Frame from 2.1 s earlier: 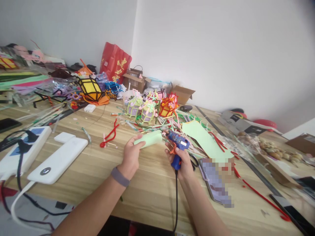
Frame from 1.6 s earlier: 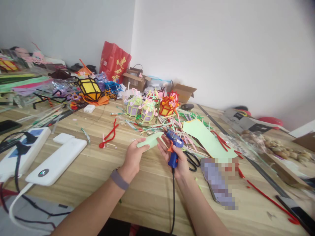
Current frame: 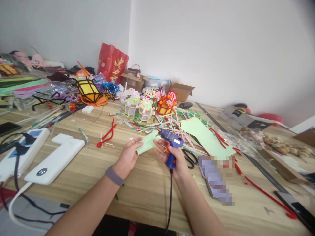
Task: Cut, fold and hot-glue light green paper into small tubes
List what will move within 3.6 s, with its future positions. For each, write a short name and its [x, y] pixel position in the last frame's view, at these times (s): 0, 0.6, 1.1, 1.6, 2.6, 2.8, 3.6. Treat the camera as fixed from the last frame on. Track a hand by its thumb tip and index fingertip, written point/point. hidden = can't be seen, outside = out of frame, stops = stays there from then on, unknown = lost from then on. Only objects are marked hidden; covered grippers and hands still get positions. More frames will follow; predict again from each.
blue hot glue gun: [173, 142] [172, 146] [172, 147] stops
right hand: [167, 146]/[165, 142] [165, 151]/[165, 152] [164, 152]/[166, 152] [162, 154]/[164, 153] [163, 155]/[165, 155] [163, 155]/[166, 156] [165, 153]/[170, 157]

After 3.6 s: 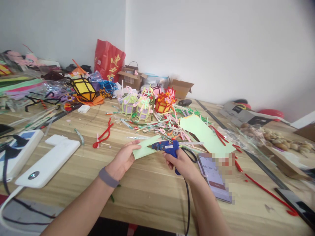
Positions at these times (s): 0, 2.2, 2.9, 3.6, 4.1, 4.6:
light green paper tube: [146, 147] [147, 147] [143, 140] [149, 145] [150, 146] [152, 146]
blue hot glue gun: [169, 148] hidden [174, 152] [169, 155] stops
left hand: [143, 147]/[142, 140] [143, 147]/[140, 141] [137, 141]/[134, 135] [145, 144]/[142, 139] [147, 145]/[144, 141] [149, 147]/[143, 142]

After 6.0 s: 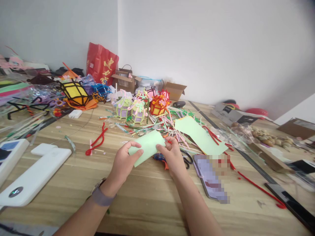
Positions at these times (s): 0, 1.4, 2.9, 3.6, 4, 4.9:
light green paper tube: [147, 147] [145, 144] [143, 147] [146, 150] [144, 168] [150, 139]
left hand: [142, 150]/[138, 148] [143, 150]/[129, 130] [139, 144]/[127, 131] [132, 145]/[122, 135] [156, 150]/[161, 145] [143, 121]/[141, 121]
right hand: [157, 144]/[166, 139] [151, 149]/[166, 130] [159, 145]/[162, 135] [162, 144]/[165, 135] [159, 152]/[161, 136] [172, 142]/[167, 148]

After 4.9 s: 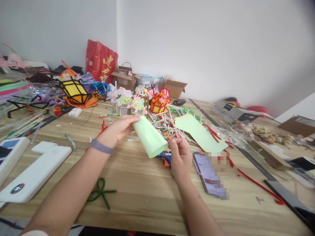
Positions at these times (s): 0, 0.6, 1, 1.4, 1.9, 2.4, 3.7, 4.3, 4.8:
light green paper tube: [150, 137] [146, 137] [145, 132] [137, 132] [134, 146] [135, 174] [142, 149] [143, 152] [144, 154]
blue hot glue gun: [166, 157] [166, 157] [166, 157] [165, 158] [169, 153] [155, 144] [179, 140] [175, 149] [169, 145]
left hand: [143, 119]/[141, 119] [136, 123]/[134, 125] [133, 126]/[133, 124] [129, 133]/[130, 134] [126, 136]/[131, 139] [143, 147]/[149, 146] [140, 154]/[146, 150] [145, 162]/[146, 155] [147, 165]/[148, 159]
right hand: [171, 140]/[167, 145] [156, 142]/[159, 150] [155, 141]/[156, 148] [166, 158]/[173, 167] [171, 164]/[173, 163] [147, 154]/[151, 153] [172, 141]/[169, 149] [168, 153]/[169, 161] [165, 143]/[162, 147]

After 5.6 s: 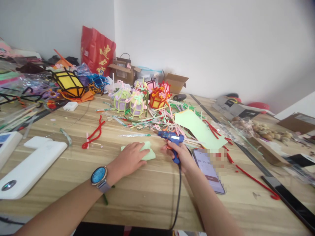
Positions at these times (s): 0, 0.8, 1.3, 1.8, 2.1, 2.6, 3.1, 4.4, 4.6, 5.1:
blue hot glue gun: [173, 140] [174, 148] stops
right hand: [167, 141]/[166, 146] [164, 150]/[167, 156] [162, 151]/[165, 156] [164, 151]/[166, 156] [164, 151]/[167, 156] [165, 151]/[166, 155] [166, 150]/[167, 154] [164, 150]/[167, 155] stops

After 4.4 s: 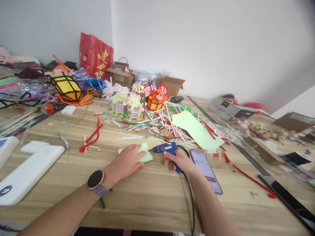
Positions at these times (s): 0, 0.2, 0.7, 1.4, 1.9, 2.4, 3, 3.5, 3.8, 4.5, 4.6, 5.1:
light green paper tube: [141, 152] [141, 152] [141, 152] [141, 151] [140, 151] [140, 150] [145, 138] [146, 143] [143, 145] [142, 144] [141, 143] [146, 137]
blue hot glue gun: [168, 149] [168, 150] [167, 150] [173, 142] [163, 150] [163, 141] stops
left hand: [143, 163]/[145, 157] [142, 163]/[145, 157] [142, 163]/[144, 156] [142, 161]/[145, 155] [141, 161]/[145, 153] [141, 160]/[144, 153] [141, 146]/[141, 135] [137, 147]/[140, 134] [138, 139]/[138, 132] [136, 139]/[138, 132] [136, 139]/[136, 131] [138, 140]/[137, 130]
right hand: [161, 152]/[165, 156] [161, 152]/[165, 156] [161, 153]/[165, 157] [171, 151]/[171, 145] [166, 152]/[169, 152] [147, 146]/[149, 141] [154, 141]/[158, 125] [153, 153]/[152, 143] [153, 158]/[150, 150] [152, 158]/[150, 151] [151, 157]/[149, 149] [164, 140]/[176, 125]

